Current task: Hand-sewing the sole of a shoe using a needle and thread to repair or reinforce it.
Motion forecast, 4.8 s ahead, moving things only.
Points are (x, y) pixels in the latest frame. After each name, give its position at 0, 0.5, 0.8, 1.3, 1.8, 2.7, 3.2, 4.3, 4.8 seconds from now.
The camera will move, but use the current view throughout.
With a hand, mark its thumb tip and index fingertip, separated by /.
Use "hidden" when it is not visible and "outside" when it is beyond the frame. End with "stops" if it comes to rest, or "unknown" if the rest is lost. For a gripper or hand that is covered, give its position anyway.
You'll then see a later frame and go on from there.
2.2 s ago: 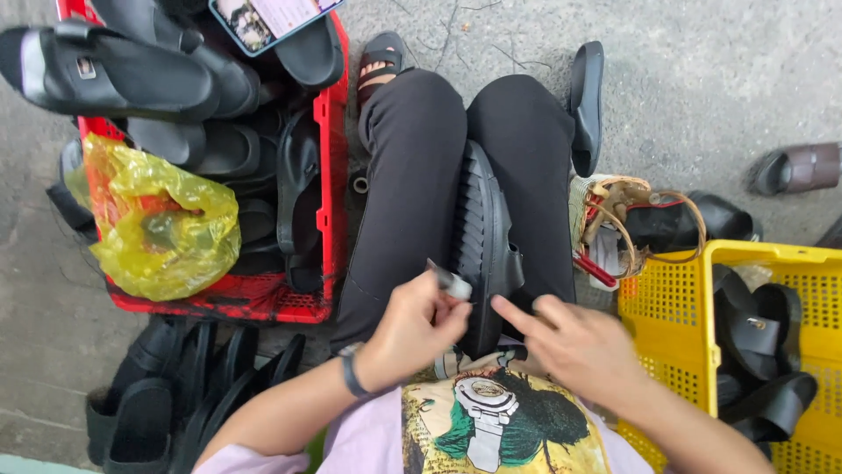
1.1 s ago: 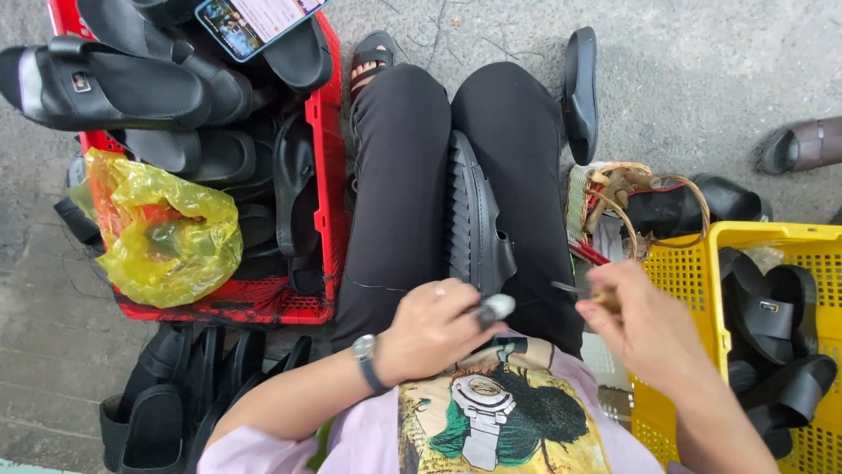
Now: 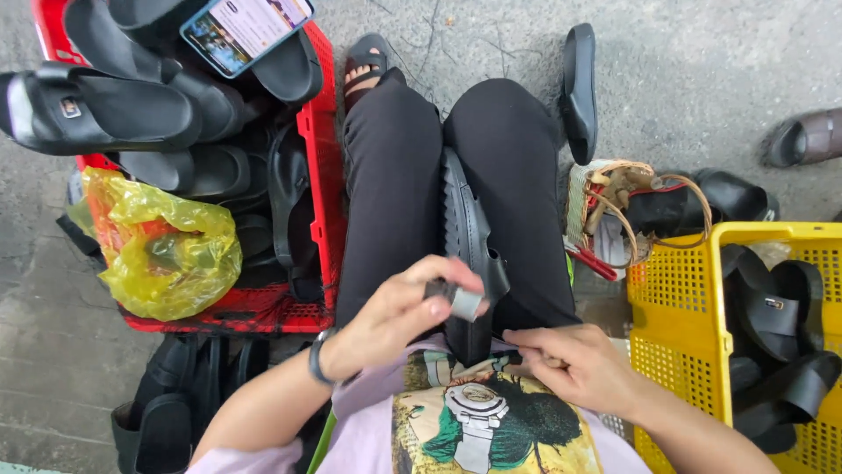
wooden-handled sewing awl: (547, 358) (526, 339) (514, 329) (495, 313) (519, 313) (540, 334) hidden hidden (486, 304)
thin dark thread: (480, 304) (421, 283) hidden hidden hidden (370, 305) hidden hidden hidden
left hand: (448, 301)/(473, 313) (394, 244)/(388, 225) (467, 327)/(451, 256) (466, 336)/(431, 309) (452, 318)/(443, 301) (470, 321)/(464, 339) (465, 350)/(431, 317) (461, 324)/(443, 253) (459, 322)/(421, 297)
right hand: (524, 353)/(506, 336) (527, 321)/(494, 300) (523, 320)/(488, 305) (494, 324)/(505, 318) (518, 317)/(479, 302) (554, 345)/(518, 330) (812, 278)/(782, 292) (527, 308)/(484, 295) (487, 313)/(480, 296)

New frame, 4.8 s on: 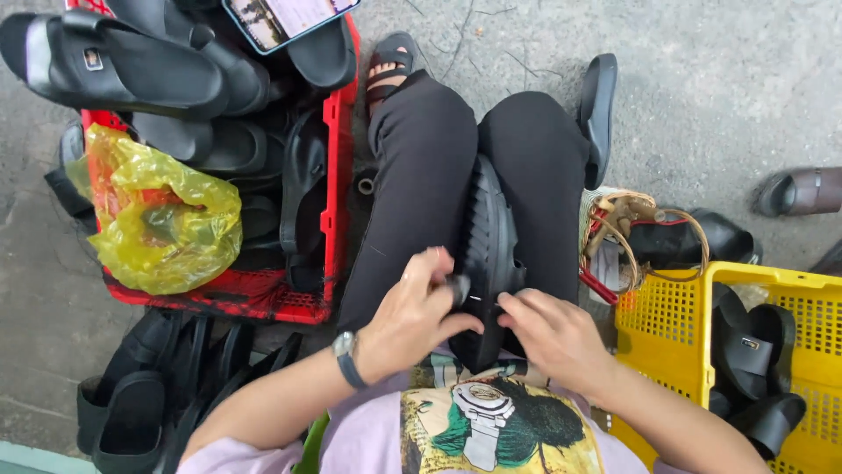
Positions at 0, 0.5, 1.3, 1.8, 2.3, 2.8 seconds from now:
wooden-handled sewing awl: (507, 307) (524, 309) (535, 318) (542, 322) (557, 319) hidden
left hand: (479, 322)/(444, 293) (479, 332)/(465, 262) (495, 319)/(479, 306) (508, 335)/(474, 334) (516, 323)/(502, 330) (480, 333)/(447, 311)
right hand: (506, 316)/(502, 298) (535, 316)/(491, 301) (566, 327)/(530, 301) (545, 332)/(532, 317) (560, 326)/(556, 316) (790, 269)/(775, 252)

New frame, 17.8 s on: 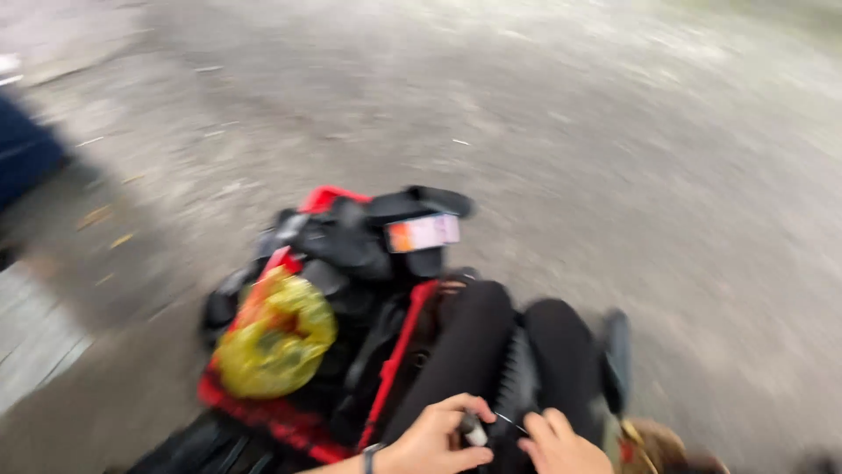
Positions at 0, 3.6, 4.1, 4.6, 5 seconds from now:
black slide sandal: (516, 402) hidden hidden (520, 421) (514, 439)
wooden-handled sewing awl: (521, 428) hidden hidden hidden (550, 468)
left hand: (491, 453)/(491, 430) (495, 301)/(496, 319) (541, 350)/(536, 332) (532, 394)/(542, 350) (535, 398)/(547, 363)

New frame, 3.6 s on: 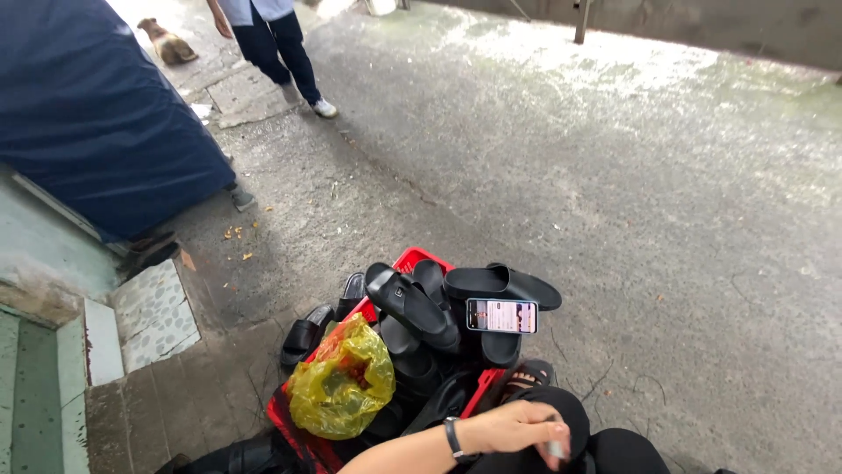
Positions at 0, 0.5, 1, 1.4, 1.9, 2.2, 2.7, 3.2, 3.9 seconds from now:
left hand: (564, 428)/(562, 449) outside outside outside outside outside outside outside outside

